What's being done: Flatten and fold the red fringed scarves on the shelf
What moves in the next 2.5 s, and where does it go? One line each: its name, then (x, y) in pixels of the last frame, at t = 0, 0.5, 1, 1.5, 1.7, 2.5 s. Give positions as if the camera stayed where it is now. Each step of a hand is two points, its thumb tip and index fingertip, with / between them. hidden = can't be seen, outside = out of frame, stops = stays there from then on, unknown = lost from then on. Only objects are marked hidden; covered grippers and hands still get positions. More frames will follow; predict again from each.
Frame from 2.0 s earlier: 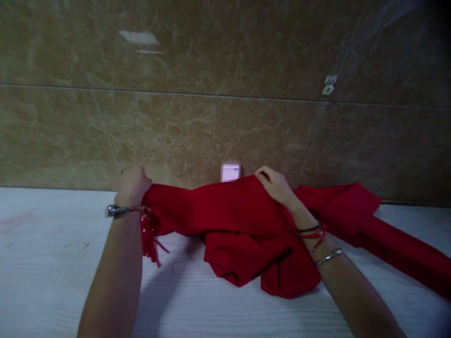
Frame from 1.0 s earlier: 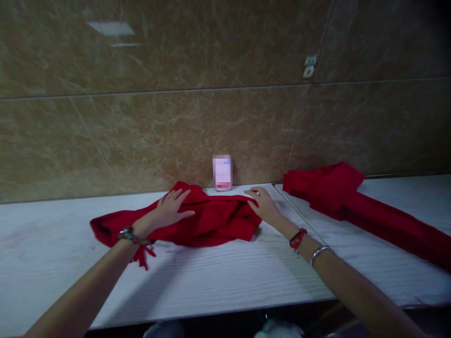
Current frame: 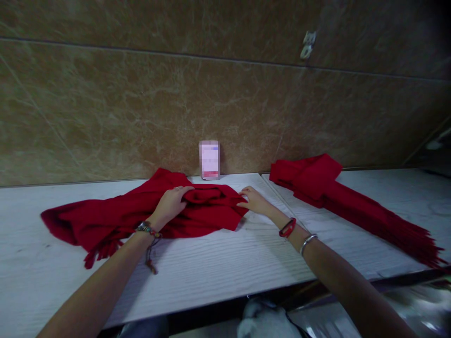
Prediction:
red fringed scarf: (159, 211) (148, 215) (167, 205) (154, 211) (153, 212) (151, 214)
left hand: (186, 201)/(195, 190) (155, 187)/(160, 171) unknown
right hand: (237, 206)/(237, 198) (219, 227)/(216, 215) (249, 175)/(250, 179) (242, 183)/(232, 187) (239, 186)/(231, 190) (228, 204)/(221, 197)

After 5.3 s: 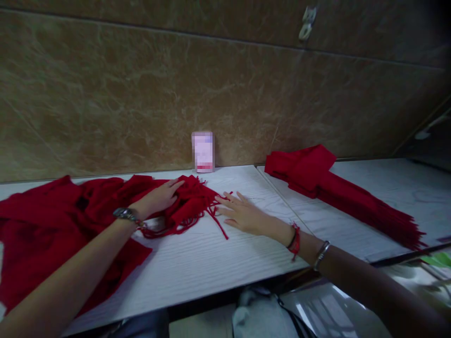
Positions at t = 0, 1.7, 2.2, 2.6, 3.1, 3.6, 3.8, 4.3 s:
red fringed scarf: (95, 221) (113, 229) (119, 225) (113, 224) (108, 221) (112, 219) (111, 219) (114, 222)
left hand: (178, 197)/(185, 184) (170, 193)/(171, 185) (185, 201)/(189, 189) (178, 207)/(177, 193) unknown
right hand: (226, 220)/(214, 210) (220, 179)/(216, 168) (226, 208)/(224, 194) (229, 208)/(225, 196) (235, 218)/(226, 212) (237, 209)/(230, 209) (242, 205)/(232, 206) (242, 205)/(230, 200)

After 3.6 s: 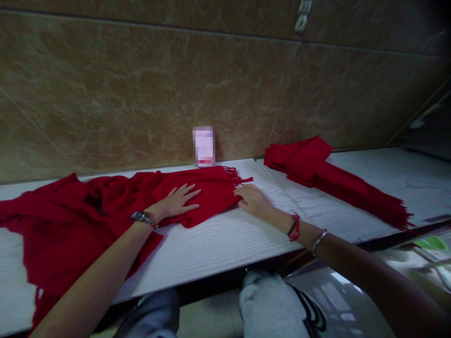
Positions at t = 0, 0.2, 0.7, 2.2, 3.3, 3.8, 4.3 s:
red fringed scarf: (123, 211) (123, 210) (125, 214) (123, 214) (130, 218) (134, 219) (135, 216)
right hand: (239, 200)/(232, 199) (244, 195)/(234, 197) (244, 196)/(232, 192) (234, 177)/(229, 174) (229, 178)/(226, 176) (227, 174)/(224, 173) (230, 170)/(226, 168)

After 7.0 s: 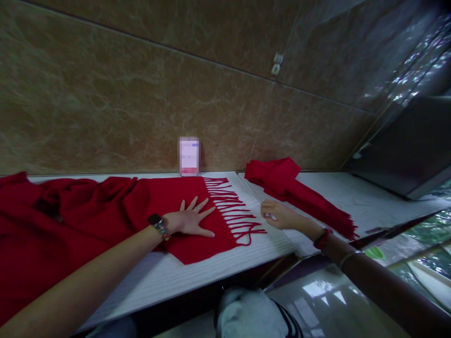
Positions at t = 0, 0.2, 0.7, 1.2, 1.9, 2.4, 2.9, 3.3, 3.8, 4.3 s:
red fringed scarf: (106, 218) (102, 219) (95, 226) (116, 224) (125, 230) (136, 225) (142, 226) (148, 221) (142, 235) (147, 236)
right hand: (266, 217)/(263, 221) (236, 230)/(231, 232) (240, 216)/(233, 215) (203, 225)/(196, 209) (191, 219)/(186, 205) (181, 212)/(178, 197) unknown

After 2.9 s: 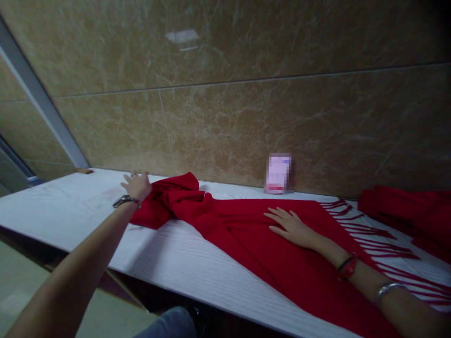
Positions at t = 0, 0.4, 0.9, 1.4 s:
red fringed scarf: (233, 227) (242, 226) (236, 237) (238, 239)
left hand: (156, 182)/(162, 170) (176, 216)/(185, 217) (224, 207)/(228, 203) (235, 209)/(235, 198)

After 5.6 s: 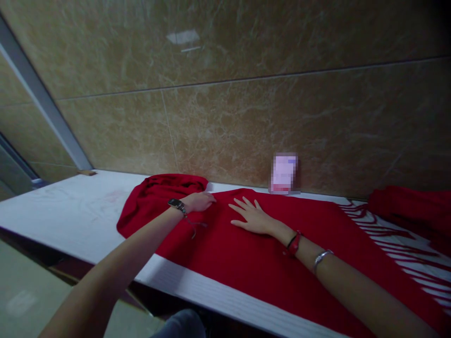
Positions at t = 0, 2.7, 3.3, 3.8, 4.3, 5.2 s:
left hand: (207, 202)/(210, 201) (233, 195)/(233, 192) (241, 196)/(242, 190) (242, 197)/(242, 190) (209, 190)/(210, 185) (229, 198)/(229, 190)
right hand: (233, 223)/(231, 205) (308, 201)/(302, 193) (302, 206)/(297, 195) (314, 208)/(310, 199) (315, 208)/(311, 199) (311, 204)/(307, 194)

